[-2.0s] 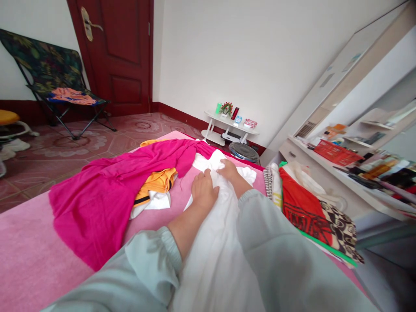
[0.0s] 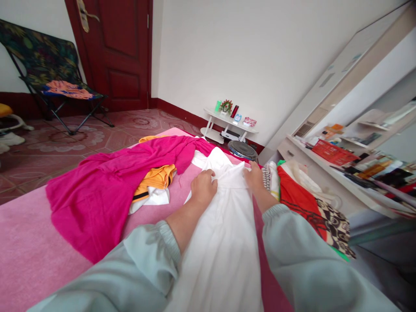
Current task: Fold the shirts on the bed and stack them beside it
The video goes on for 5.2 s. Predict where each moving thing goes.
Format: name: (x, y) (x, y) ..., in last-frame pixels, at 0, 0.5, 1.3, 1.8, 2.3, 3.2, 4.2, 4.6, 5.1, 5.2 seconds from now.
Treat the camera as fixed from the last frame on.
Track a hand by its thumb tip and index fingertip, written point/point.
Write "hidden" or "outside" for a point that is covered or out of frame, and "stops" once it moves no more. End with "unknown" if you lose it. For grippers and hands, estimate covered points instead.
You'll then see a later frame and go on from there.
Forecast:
white T-shirt with blue logo: (228, 222) (218, 234) outside outside outside (215, 229) (220, 226) (221, 233) (213, 223) (214, 223)
left hand: (215, 180)/(214, 176) (210, 180)/(210, 177) (155, 279)/(175, 291) unknown
right hand: (246, 168)/(247, 160) (223, 197)/(226, 183) outside unknown

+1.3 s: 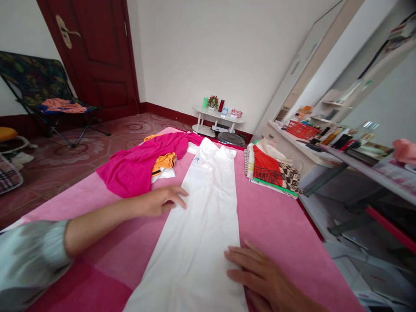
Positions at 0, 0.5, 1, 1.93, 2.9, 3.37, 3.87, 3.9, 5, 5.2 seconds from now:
white T-shirt with blue logo: (205, 221) (204, 220) (214, 211) (209, 190) (211, 184) (210, 184) (207, 186) (207, 185) (206, 189) (206, 189)
left hand: (175, 206)/(187, 210) (165, 252)/(170, 257) (178, 233)/(176, 236) (197, 159)/(202, 153) (212, 192)/(210, 178) unknown
right hand: (250, 286)/(232, 272) (235, 308)/(218, 281) (249, 222)/(239, 230) (231, 163)/(231, 156) (216, 187)/(219, 175) (226, 201)/(226, 209) (237, 175)/(234, 174) (237, 173)/(235, 172) (233, 156)/(232, 161) (233, 160)/(233, 164)

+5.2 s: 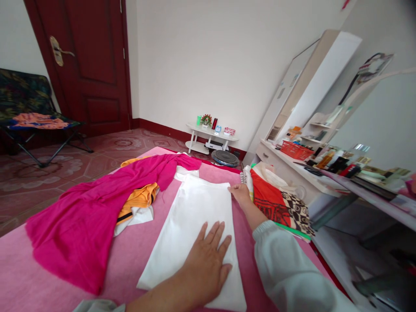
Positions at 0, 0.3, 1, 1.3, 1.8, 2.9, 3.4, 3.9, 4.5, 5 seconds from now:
white T-shirt with blue logo: (196, 229) (195, 227) (193, 230) (196, 233) (195, 233) (213, 236) (188, 160) (206, 251) (208, 267) (208, 260)
right hand: (229, 189)/(229, 194) (227, 188)/(224, 184) (190, 195)/(186, 188) (210, 206)/(209, 197) (205, 228)/(207, 210) (200, 193)/(204, 195) (215, 151)/(218, 152) (253, 234)/(253, 226) (225, 245)/(224, 219) (226, 211)/(235, 199)

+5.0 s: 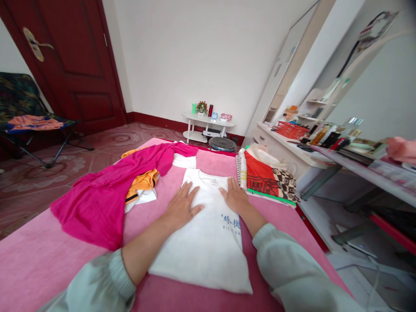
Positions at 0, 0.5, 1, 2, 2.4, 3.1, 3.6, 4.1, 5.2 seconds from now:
white T-shirt with blue logo: (207, 227) (208, 225) (206, 221) (206, 225) (209, 226) (260, 180) (291, 153) hidden (268, 173)
left hand: (203, 206)/(199, 188) (199, 251)/(202, 221) (230, 304)/(243, 291) (173, 224)/(170, 218) (191, 224)/(191, 217) (220, 201)/(224, 209) (212, 203)/(214, 207) (211, 206)/(213, 212) (211, 210)/(213, 213)
right hand: (222, 188)/(230, 179) (233, 219)/(229, 210) (244, 228)/(236, 227) (239, 224)/(241, 217) (232, 224)/(236, 203) unknown

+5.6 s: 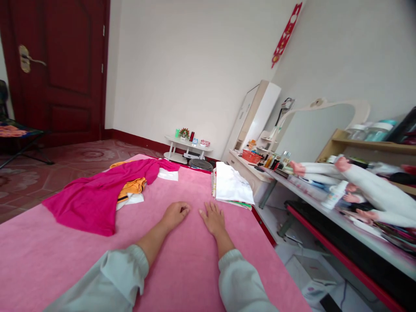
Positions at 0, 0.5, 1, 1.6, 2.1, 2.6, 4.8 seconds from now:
left hand: (189, 211)/(191, 213) (187, 210)/(191, 211) (188, 209)/(190, 211) (188, 208)/(191, 210) (186, 208)/(189, 211) (127, 183)/(125, 178) unknown
right hand: (201, 211)/(206, 203) (210, 209)/(209, 205) (218, 197)/(218, 193) (236, 200)/(243, 196) (192, 200)/(195, 195) (189, 206)/(190, 199) (186, 197)/(190, 192)

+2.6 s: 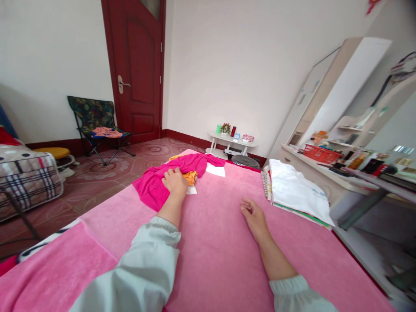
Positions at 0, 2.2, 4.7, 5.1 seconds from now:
magenta shirt: (159, 180) hidden (245, 196) (246, 198)
right hand: (242, 207)/(243, 199) (245, 198)/(245, 191) (296, 190)/(294, 191) (303, 194)/(309, 194)

